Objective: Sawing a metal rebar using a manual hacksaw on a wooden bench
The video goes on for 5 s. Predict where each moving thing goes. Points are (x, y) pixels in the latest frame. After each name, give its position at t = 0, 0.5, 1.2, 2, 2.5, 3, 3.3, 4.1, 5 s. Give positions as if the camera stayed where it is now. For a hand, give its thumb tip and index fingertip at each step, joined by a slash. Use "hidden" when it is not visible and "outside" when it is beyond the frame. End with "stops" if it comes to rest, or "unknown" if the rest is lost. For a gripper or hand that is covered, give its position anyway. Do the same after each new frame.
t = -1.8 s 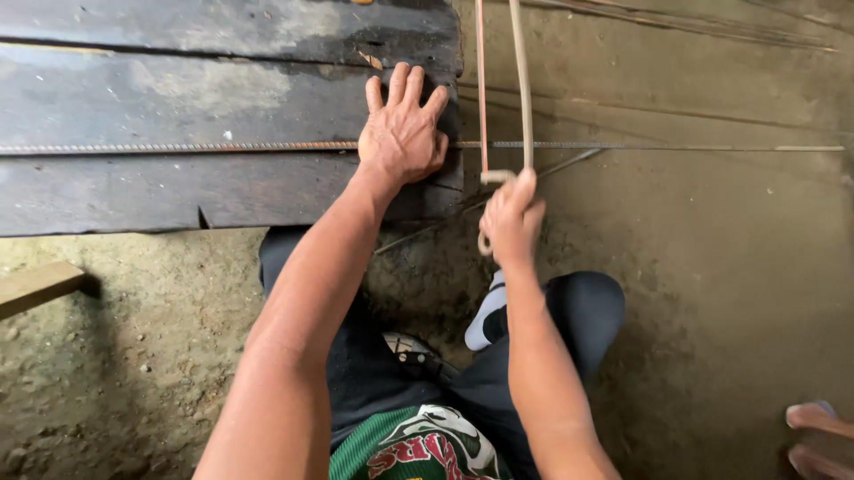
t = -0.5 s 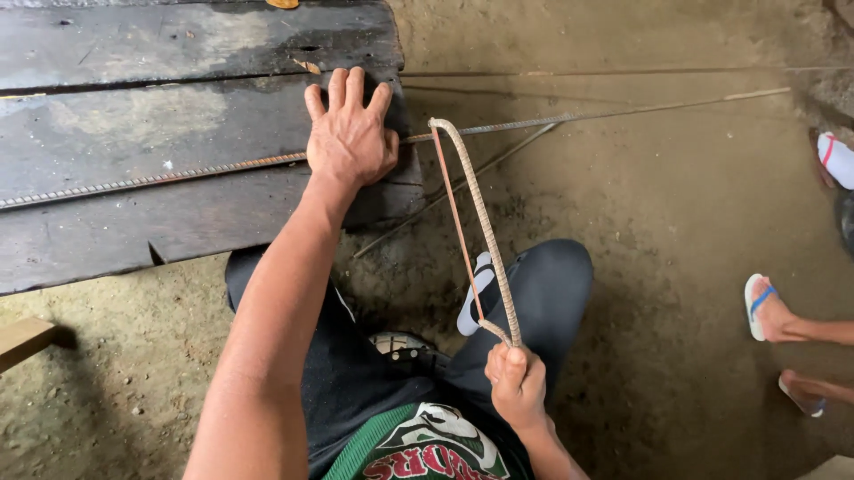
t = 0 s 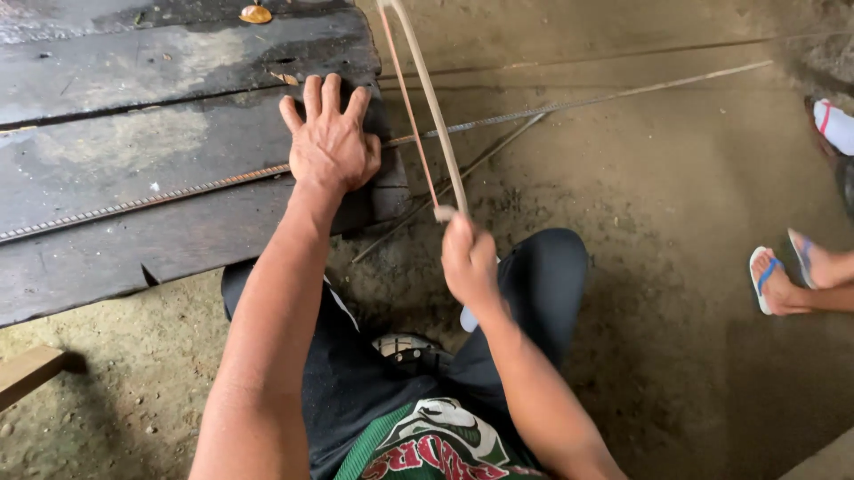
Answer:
hacksaw with bent rebar frame: (430, 123) (427, 95) (419, 75) (413, 71) (455, 182) (448, 190) (418, 77) (413, 60) (427, 104)
right hand: (456, 224)/(437, 223) (455, 203)/(458, 226) (451, 170)/(433, 196) (434, 148)/(424, 185) (488, 274)/(474, 277) (475, 290)/(472, 322) (442, 184)/(450, 220) (442, 153)/(437, 186) (463, 218)/(442, 211)

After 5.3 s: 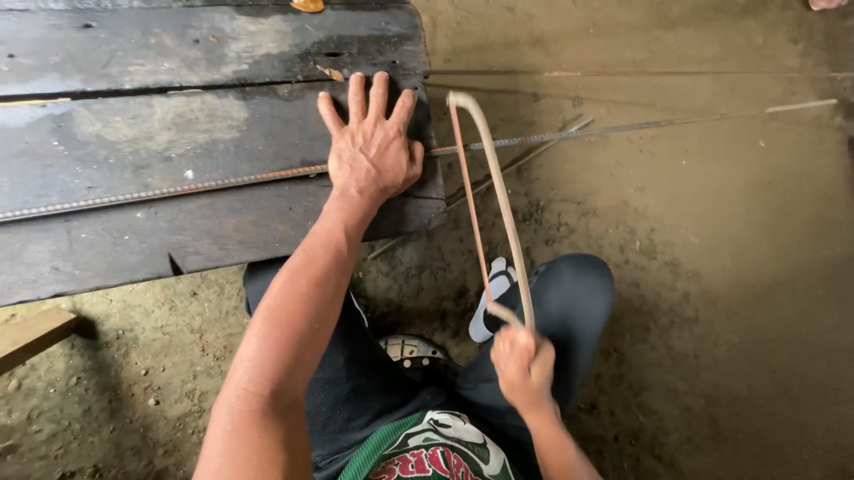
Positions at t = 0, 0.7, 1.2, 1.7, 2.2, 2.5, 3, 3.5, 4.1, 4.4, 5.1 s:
hacksaw with bent rebar frame: (494, 216) (493, 234) (474, 86) (462, 106) (455, 131) (455, 122) (461, 121) (464, 114) (476, 107) (471, 103) (485, 207)
left hand: (415, 143)/(407, 91) (410, 140)/(403, 92) (418, 143)/(409, 95) (506, 139)/(492, 134) (484, 133)/(465, 133) (487, 135)/(469, 136) (494, 146)/(479, 138) (503, 143)/(480, 140) (439, 152)/(427, 135) (427, 157)/(421, 149) (424, 152)/(404, 146)
right hand: (525, 331)/(523, 344) (518, 343)/(519, 365) (498, 195)/(480, 241) (485, 194)/(468, 229) (610, 248)/(575, 245) (548, 270)/(565, 250) (534, 284)/(524, 284) (482, 194)/(478, 192) (509, 177)/(489, 206) (504, 174)/(480, 196) (511, 302)/(496, 313)

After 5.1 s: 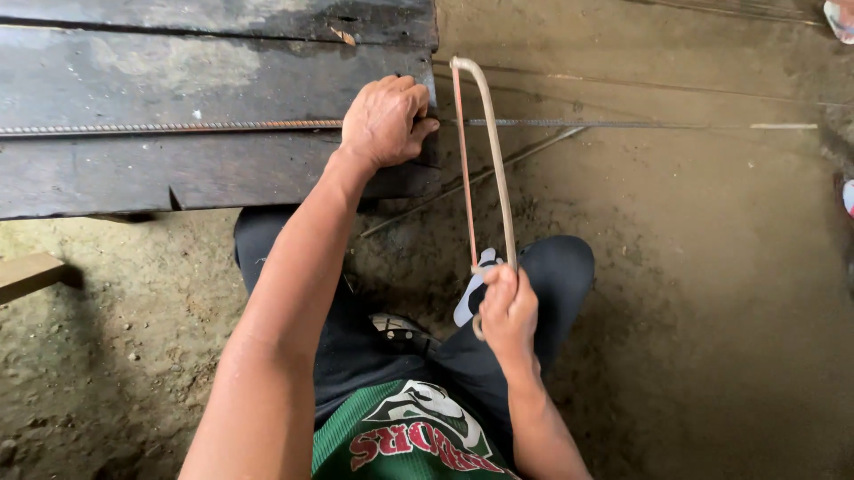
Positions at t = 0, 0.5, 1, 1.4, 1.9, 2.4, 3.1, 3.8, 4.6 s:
hacksaw with bent rebar frame: (487, 179) (483, 78) (485, 199) (458, 219) (486, 207) (488, 211) (493, 191) (477, 214) (475, 102)
left hand: (433, 126)/(414, 117) (434, 123)/(413, 117) (434, 129)/(414, 120) (430, 124)/(423, 121) (452, 122)/(480, 86) (433, 118)/(434, 105) (444, 129)/(420, 120) (455, 125)/(412, 114) (428, 126)/(421, 114)
right hand: (504, 270)/(489, 282) (507, 157)/(483, 179) (498, 298)/(482, 295) (486, 317)/(482, 290) (482, 318)/(487, 306) (484, 323)/(465, 318) (488, 315)/(489, 343) (477, 328)/(472, 338) (475, 205)/(457, 198)

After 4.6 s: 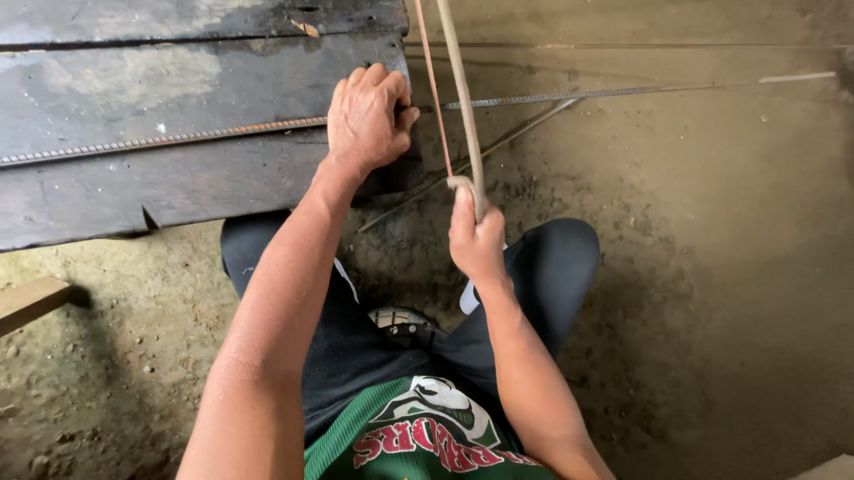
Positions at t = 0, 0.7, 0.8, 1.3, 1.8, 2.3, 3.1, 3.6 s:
hacksaw with bent rebar frame: (451, 87) (452, 46) (452, 69) (465, 123) (476, 175) (442, 26) (446, 29) (471, 154)
right hand: (461, 195)/(443, 189) (458, 150)/(446, 172) (457, 182)/(454, 199) (460, 231)/(465, 233) (473, 281)/(477, 286) (452, 123)/(441, 140) (451, 121)/(445, 159) (484, 253)/(462, 257)

